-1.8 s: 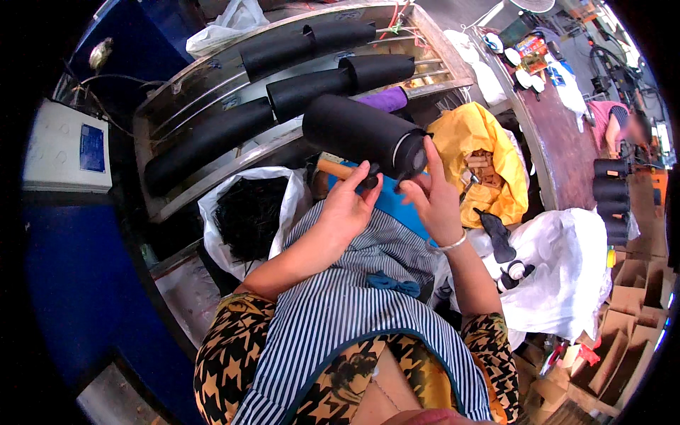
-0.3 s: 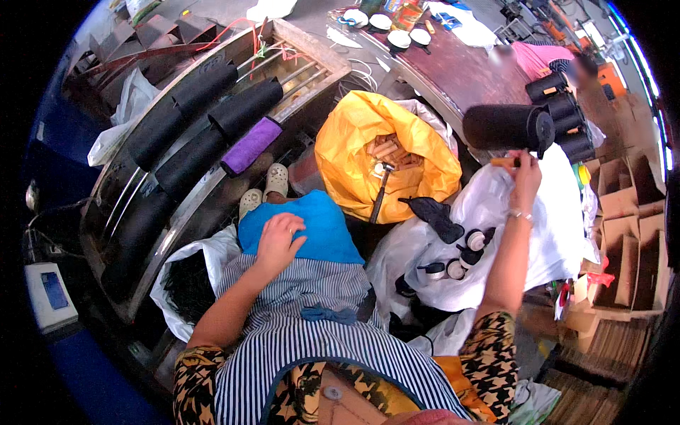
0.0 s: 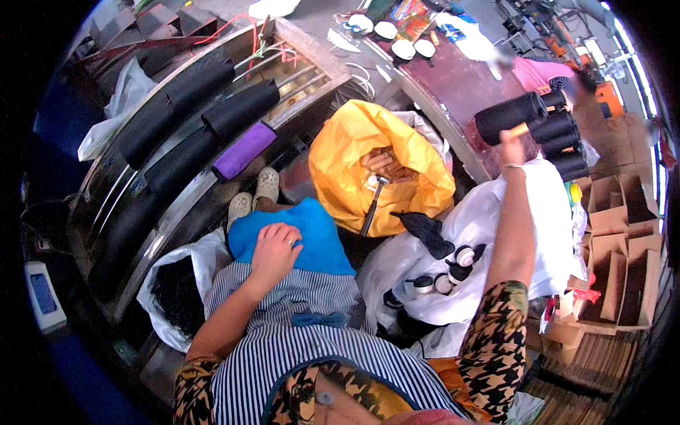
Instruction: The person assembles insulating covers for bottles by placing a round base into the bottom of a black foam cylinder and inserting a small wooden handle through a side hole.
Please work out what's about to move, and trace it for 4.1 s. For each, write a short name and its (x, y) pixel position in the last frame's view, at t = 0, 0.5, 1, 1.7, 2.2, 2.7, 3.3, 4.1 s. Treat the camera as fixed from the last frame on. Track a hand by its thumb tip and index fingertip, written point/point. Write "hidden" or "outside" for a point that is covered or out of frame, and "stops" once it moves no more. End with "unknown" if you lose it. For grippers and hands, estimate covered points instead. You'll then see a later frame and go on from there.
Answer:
black jug with wooden handle and lid: (510, 118) (525, 84) stops
black cylindrical shell: hidden hidden hidden hidden (203, 354) (197, 285) (198, 283) (129, 215)
left hand: (316, 247)/(315, 237) (241, 235)/(242, 227) (187, 339)/(184, 340) (196, 317)/(191, 314) (184, 382)/(188, 380) (149, 316)/(156, 305) (162, 310)/(170, 293) (90, 262)/(90, 263)
right hand: (524, 144)/(522, 150) (280, 224)/(281, 209) (238, 268)/(235, 260) (246, 258)/(242, 252) (232, 267)/(223, 257) (193, 329)/(172, 307) (199, 335)/(167, 318) (240, 276)/(235, 265)

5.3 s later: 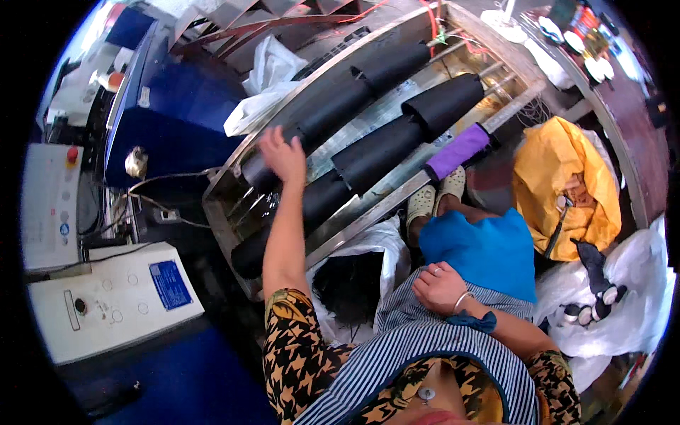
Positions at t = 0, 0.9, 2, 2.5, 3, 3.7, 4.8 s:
black cylindrical shell: (444, 103) (416, 62) (343, 184) (376, 187) (360, 188) (382, 199) (264, 199)
black and yellow cloth: (593, 266) (593, 266) (593, 266) (593, 266) (593, 266) (597, 275) (556, 208)
left hand: (295, 137)/(281, 126) (390, 104)/(398, 91) (347, 219)/(353, 209) (339, 132)/(309, 109) (331, 138)/(305, 116) (355, 152)/(326, 135) (252, 200)/(237, 201)
right hand: (421, 290)/(425, 287) (436, 284)/(442, 281) (428, 285)/(433, 284) (425, 284)/(430, 283) (425, 293)/(428, 289) (578, 245)/(587, 238) (580, 220)/(574, 209)

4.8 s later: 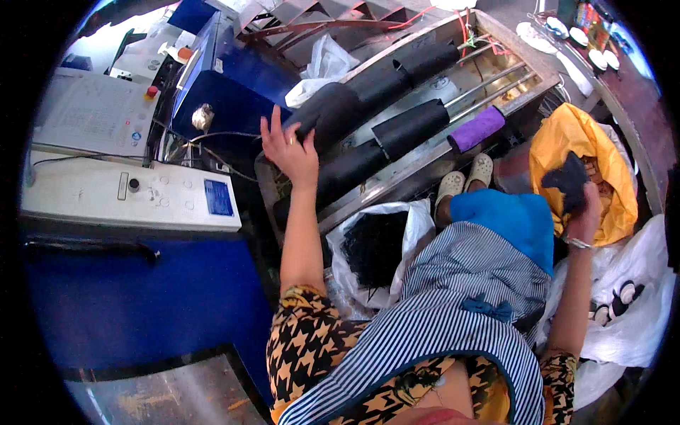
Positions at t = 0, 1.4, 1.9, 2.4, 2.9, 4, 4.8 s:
black cylindrical shell: (323, 117) (394, 150) (444, 179) (468, 187) (528, 232) (526, 225) (529, 233)
black and yellow cloth: (568, 181) (426, 207) (462, 240) (511, 161) (616, 256) (610, 271) (610, 271)
left hand: (311, 130)/(301, 126) (332, 187)/(353, 177) (367, 182)/(389, 169) (401, 214)/(392, 190) (488, 232)/(488, 216) (485, 226)/(485, 209) (487, 238)/(487, 223)
right hand: (589, 189)/(584, 179) (435, 149)/(405, 144) (445, 166)/(427, 152) (501, 169)/(493, 160) (615, 257)/(623, 247) (591, 208)/(598, 208) (500, 245)/(508, 230)

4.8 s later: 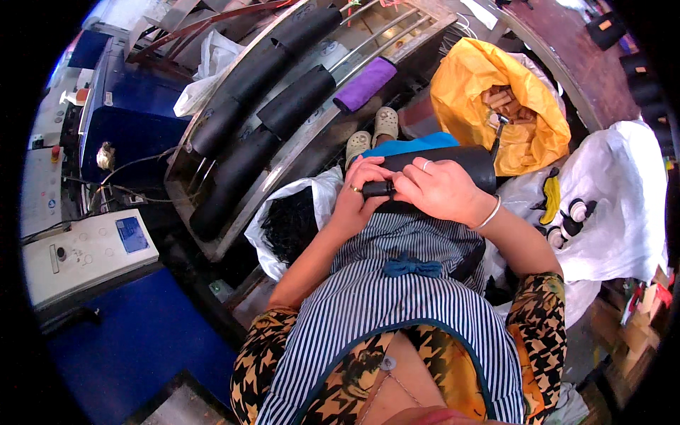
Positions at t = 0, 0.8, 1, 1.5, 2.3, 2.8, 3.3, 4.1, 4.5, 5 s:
black cylindrical shell: (436, 178) (436, 181) (432, 178) (303, 110) (308, 122) (304, 126) (308, 113) (422, 186) (402, 185) (393, 179)
small hammer: (497, 136) (497, 136) (497, 136) (489, 142) (405, 78) (354, 52) (420, 86) (506, 149) stops
small wooden handle: hidden hidden hidden (316, 79) (320, 88) (319, 93) (326, 87) (373, 158) (358, 155) (347, 152)
left hand: (389, 195)/(384, 179) (392, 206)/(374, 172) (379, 203)/(366, 177) (317, 120)/(329, 116) (322, 122)/(335, 117) (321, 122)/(336, 115) (318, 122)/(330, 118) (355, 197)/(332, 146) (343, 166)/(341, 153) (335, 166)/(333, 155)
right hand: (403, 200)/(407, 182) (407, 196)/(419, 199) (416, 170)/(423, 167) (479, 164)/(489, 166) (434, 107)/(434, 89) (391, 78)/(391, 63) (439, 122)/(445, 109) (467, 187)/(470, 157) (504, 232)/(501, 235) (481, 274)/(483, 269)

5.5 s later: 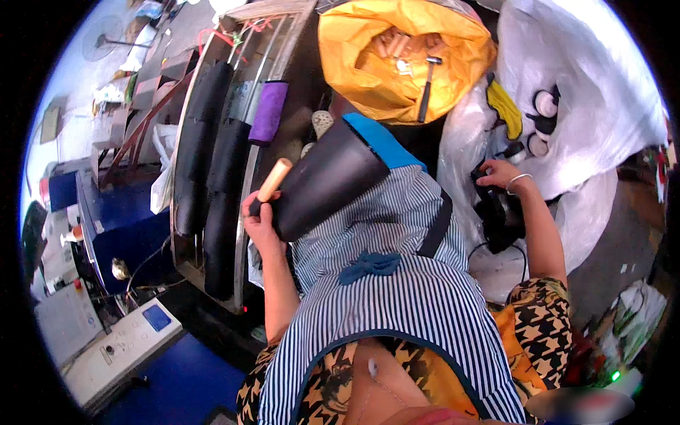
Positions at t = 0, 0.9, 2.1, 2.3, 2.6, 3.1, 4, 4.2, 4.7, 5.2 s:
black cylindrical shell: (327, 178) (290, 224) (346, 166) (366, 153) (334, 172) (316, 143) (327, 123) (328, 120) (330, 121) (322, 116)
small wooden handle: (274, 180) (273, 171) (385, 228) (394, 206) (286, 173) (293, 186) (307, 168) (311, 165) (318, 165) (314, 160)
round black base: (491, 191) (337, 207) (401, 132) (425, 137) (348, 106) hidden hidden hidden hidden hidden
black and white lid: (513, 152) (513, 152) (513, 152) (513, 152) (513, 152) (506, 157) (373, 131) (382, 121) (366, 132) (360, 124)
left hand: (267, 199)/(260, 190) (248, 185)/(268, 187) (328, 244)/(325, 233) (346, 223)/(349, 212) (279, 198)/(290, 187) (300, 196)/(308, 188) (320, 157)/(328, 159) (321, 154)/(333, 156) (324, 155)/(338, 154) (320, 154)/(330, 154)
right hand: (480, 182)/(484, 172) (371, 269)/(339, 238) (390, 110)/(374, 113) (423, 107)/(410, 118) (489, 150)/(496, 151) (514, 147)/(516, 147) (403, 105)/(404, 94) (406, 87)/(407, 78) (371, 146)/(356, 86) (364, 139)/(350, 93)

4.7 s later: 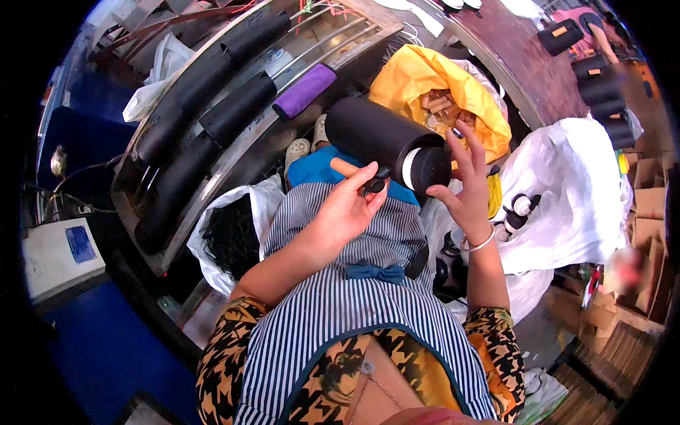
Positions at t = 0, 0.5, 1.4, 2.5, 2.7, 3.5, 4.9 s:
black cylindrical shell: (380, 138) (376, 129) (371, 124) (370, 78) (449, 85) (545, 45) hidden
small wooden handle: (345, 168) (342, 161) (340, 160) (355, 133) (410, 135) (540, 36) hidden
black and white lid: (427, 169) (426, 161) (415, 151) hidden hidden hidden hidden
left hand: (371, 164)/(376, 169) (370, 162)/(373, 166) (364, 157)/(366, 159) (391, 150)/(374, 137) (433, 160)/(417, 119) (340, 171)/(339, 163) (237, 266)/(233, 265)
right hand: (428, 182)/(449, 134) (424, 174)/(443, 136) (438, 163)/(407, 137) (422, 154)/(400, 146) (443, 156)/(431, 138) (493, 76)/(493, 73) (314, 171)/(311, 168)

